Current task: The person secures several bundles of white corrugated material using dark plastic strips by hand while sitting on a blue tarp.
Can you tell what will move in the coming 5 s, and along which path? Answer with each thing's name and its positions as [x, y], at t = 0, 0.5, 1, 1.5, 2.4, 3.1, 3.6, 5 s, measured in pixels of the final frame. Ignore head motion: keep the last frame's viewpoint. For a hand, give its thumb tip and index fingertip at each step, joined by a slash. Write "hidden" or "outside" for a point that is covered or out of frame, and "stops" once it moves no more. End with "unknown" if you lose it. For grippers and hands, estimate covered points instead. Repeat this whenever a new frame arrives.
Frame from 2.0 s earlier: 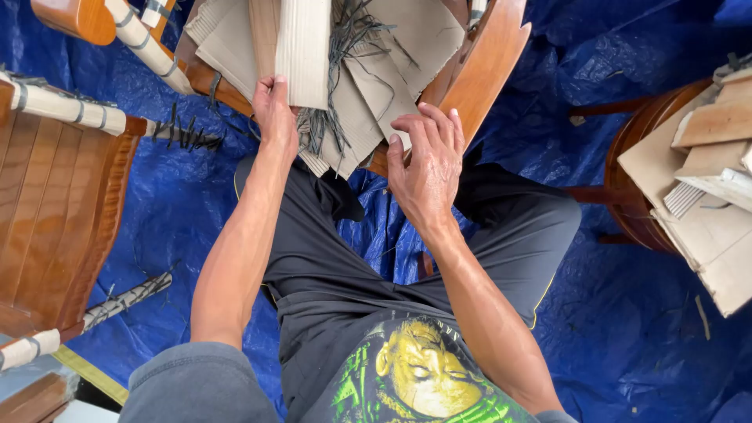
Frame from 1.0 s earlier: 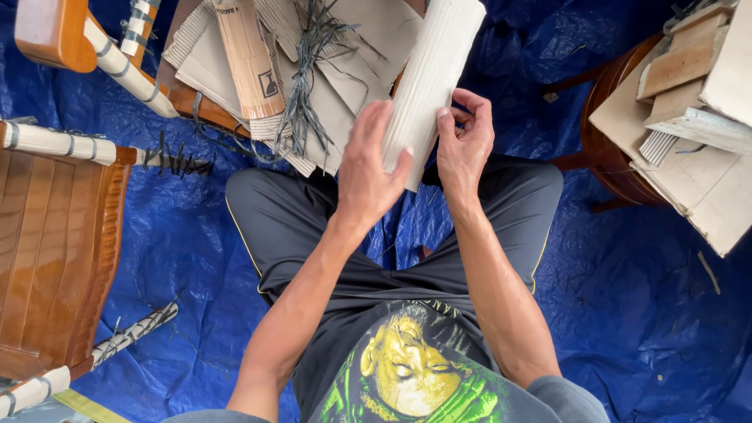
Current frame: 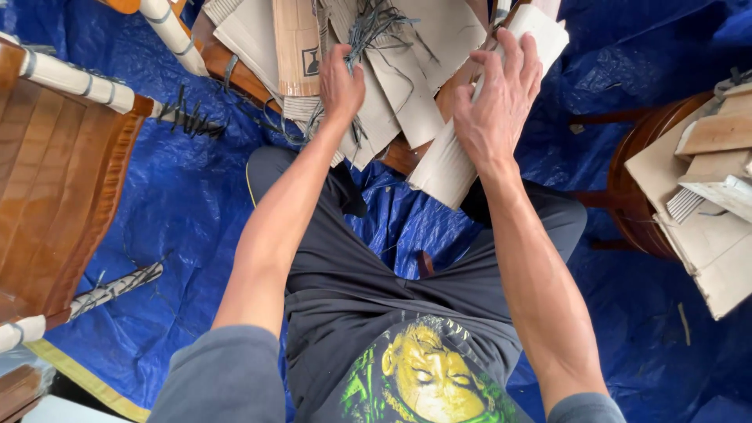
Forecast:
white corrugated cardboard piece: [484, 108] [483, 116] [476, 134] [476, 134] [476, 134] [498, 132] [489, 125] [492, 138]
bunch of dark plastic strips: [355, 53] [360, 42] [423, 127] [408, 172] [346, 107] stops
dark plastic strip: hidden hidden hidden [470, 131] [599, 184] [558, 195] [464, 167] hidden
left hand: [358, 66]/[347, 48] [365, 41]/[357, 33] [401, 149]/[391, 136] [391, 200]/[384, 184] [521, 193]/[543, 139] [499, 146]/[485, 96] [464, 176]/[437, 117] [416, 202]/[416, 196]
right hand: [471, 93]/[476, 62] [460, 87]/[481, 56] [512, 89]/[492, 92] [472, 122]/[454, 129] [678, 186]/[625, 179] [554, 197]/[535, 201] [462, 162]/[459, 159] [420, 201]/[419, 192]

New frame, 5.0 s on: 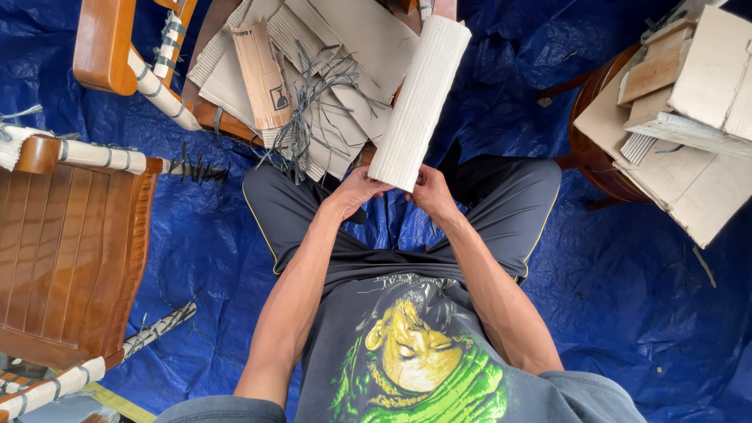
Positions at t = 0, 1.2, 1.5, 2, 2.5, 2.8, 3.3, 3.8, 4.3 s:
dark plastic strip: hidden [413, 147] [414, 141] [434, 144] [422, 138] [414, 150] [424, 146] [417, 143] [423, 145]
left hand: [396, 183]/[397, 178] [387, 151]/[391, 140] [392, 157]/[396, 145] [422, 146]/[432, 138] [404, 144]/[406, 140] [410, 138]/[401, 141] [419, 135]/[413, 136] [414, 148]/[409, 138] [417, 144]/[408, 140]
right hand: [399, 181]/[397, 174] [423, 162]/[417, 151] [418, 146]/[418, 142] [411, 150]/[408, 147] [422, 138]/[417, 144] [420, 151]/[420, 140] [422, 149]/[428, 147] [429, 152]/[431, 146] [425, 147]/[429, 135]

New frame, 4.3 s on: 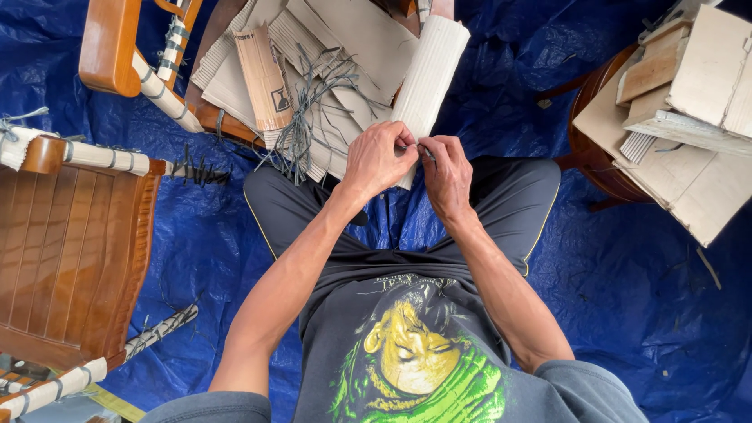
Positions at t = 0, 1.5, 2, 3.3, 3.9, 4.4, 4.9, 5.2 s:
dark plastic strip: [421, 149] [425, 151] [418, 151] [422, 150] [423, 161] stops
left hand: [415, 148]/[406, 144] [413, 130]/[412, 128] [403, 128]/[399, 129] [423, 158]/[423, 150] [419, 166]/[413, 163] [414, 169]/[420, 151] [421, 165]/[413, 141] [426, 168]/[416, 143]
right hand: [423, 151]/[426, 139] [433, 158]/[431, 161] [427, 169]/[419, 157] [423, 156]/[420, 156] [428, 154]/[429, 167] [428, 165]/[428, 166] [425, 169]/[428, 158] [426, 168]/[434, 160]

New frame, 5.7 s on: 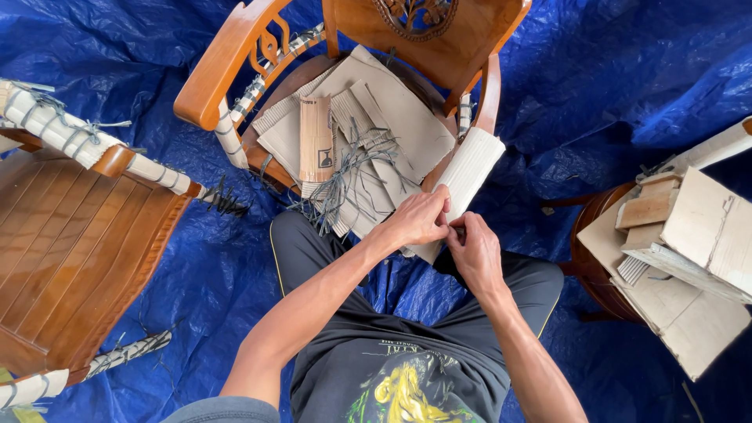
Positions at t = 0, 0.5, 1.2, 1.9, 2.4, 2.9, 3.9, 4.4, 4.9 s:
bunch of dark plastic strips: [349, 168] [349, 168] [349, 168] [349, 168] [347, 154] [345, 150] [377, 156] [362, 166] [353, 164]
dark plastic strip: [451, 227] [451, 228] [452, 223] [448, 218] [436, 216] stops
dark plastic strip: hidden hidden hidden hidden hidden hidden [408, 113] [527, 84] [507, 227]
left hand: [444, 231]/[440, 210] [442, 218]/[451, 219] [441, 222]/[442, 217] [440, 206]/[443, 203] [350, 181]/[349, 168] [346, 166]/[344, 159] [364, 183]/[368, 176] [350, 188]/[355, 180] [387, 191]/[388, 181]
right hand: [449, 231]/[455, 226] [449, 230]/[456, 228] [452, 225]/[458, 224] [446, 231]/[450, 231] [443, 256]/[449, 249] [456, 244]/[458, 241] [419, 99]/[406, 111] [532, 78]/[513, 83] [522, 200]/[523, 195]

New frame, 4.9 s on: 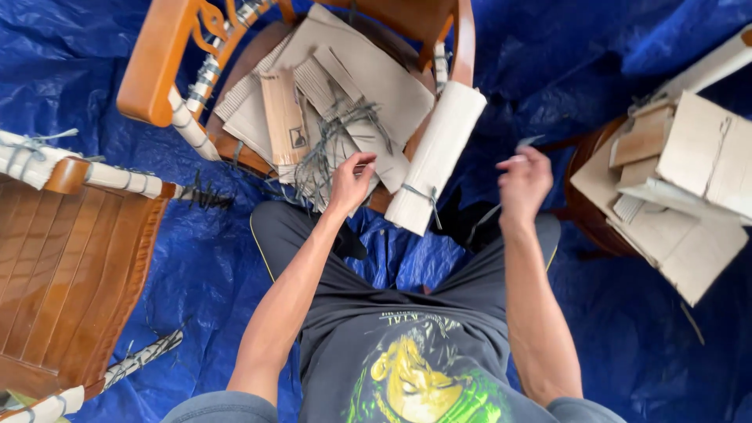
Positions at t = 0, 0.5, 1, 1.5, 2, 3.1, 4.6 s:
dark plastic strip: [505, 188] [446, 228] [445, 222] [393, 143] [395, 137] [481, 167] [443, 162]
left hand: [372, 167]/[372, 156] [406, 168]/[411, 172] [412, 166]/[419, 164] [394, 140]/[396, 145] [393, 126]/[393, 132] [480, 163]/[476, 163] [424, 137]/[415, 136]
right hand: [518, 156]/[519, 150] [428, 178]/[424, 179] [427, 170]/[422, 165] [446, 174]/[442, 173] [454, 175]/[448, 163] [450, 163]/[446, 162] [449, 172]/[445, 174]

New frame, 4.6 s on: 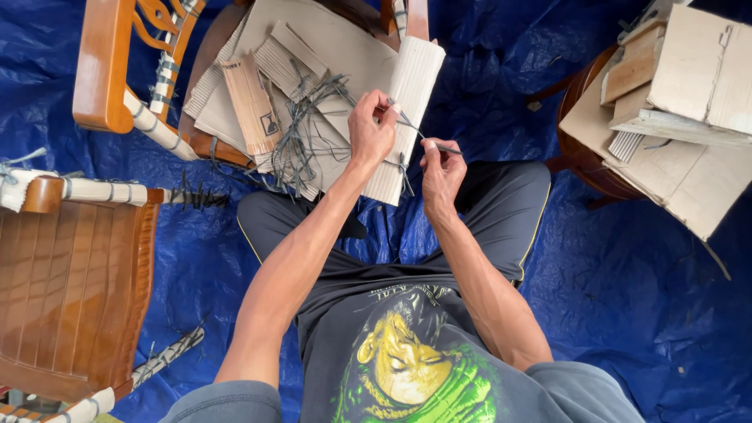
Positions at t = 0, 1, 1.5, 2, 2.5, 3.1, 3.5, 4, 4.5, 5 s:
bunch of dark plastic strips: [301, 122] [301, 122] [301, 122] [301, 122] [301, 122] [301, 122] [301, 122] [297, 116] [306, 106] [281, 96]
dark plastic strip: [419, 132] [427, 118] [417, 129] [421, 126] [418, 126] [413, 130] [410, 128] [365, 125] stops
left hand: [395, 106]/[385, 108] [420, 117]/[414, 110] [402, 99]/[412, 97] [416, 126]/[418, 110] [412, 114]/[416, 111] [412, 115]/[407, 114] [409, 109]/[413, 102] [308, 150]/[299, 136] [321, 134]/[313, 121] [297, 98]/[290, 83]
right hand: [427, 141]/[424, 144] [423, 118]/[419, 125] [426, 119]/[426, 127] [422, 129]/[427, 130] [424, 128]/[425, 122] [423, 136]/[427, 135] [420, 151]/[424, 145] [395, 147]/[390, 143] [360, 164]/[358, 159] [365, 132]/[364, 127]

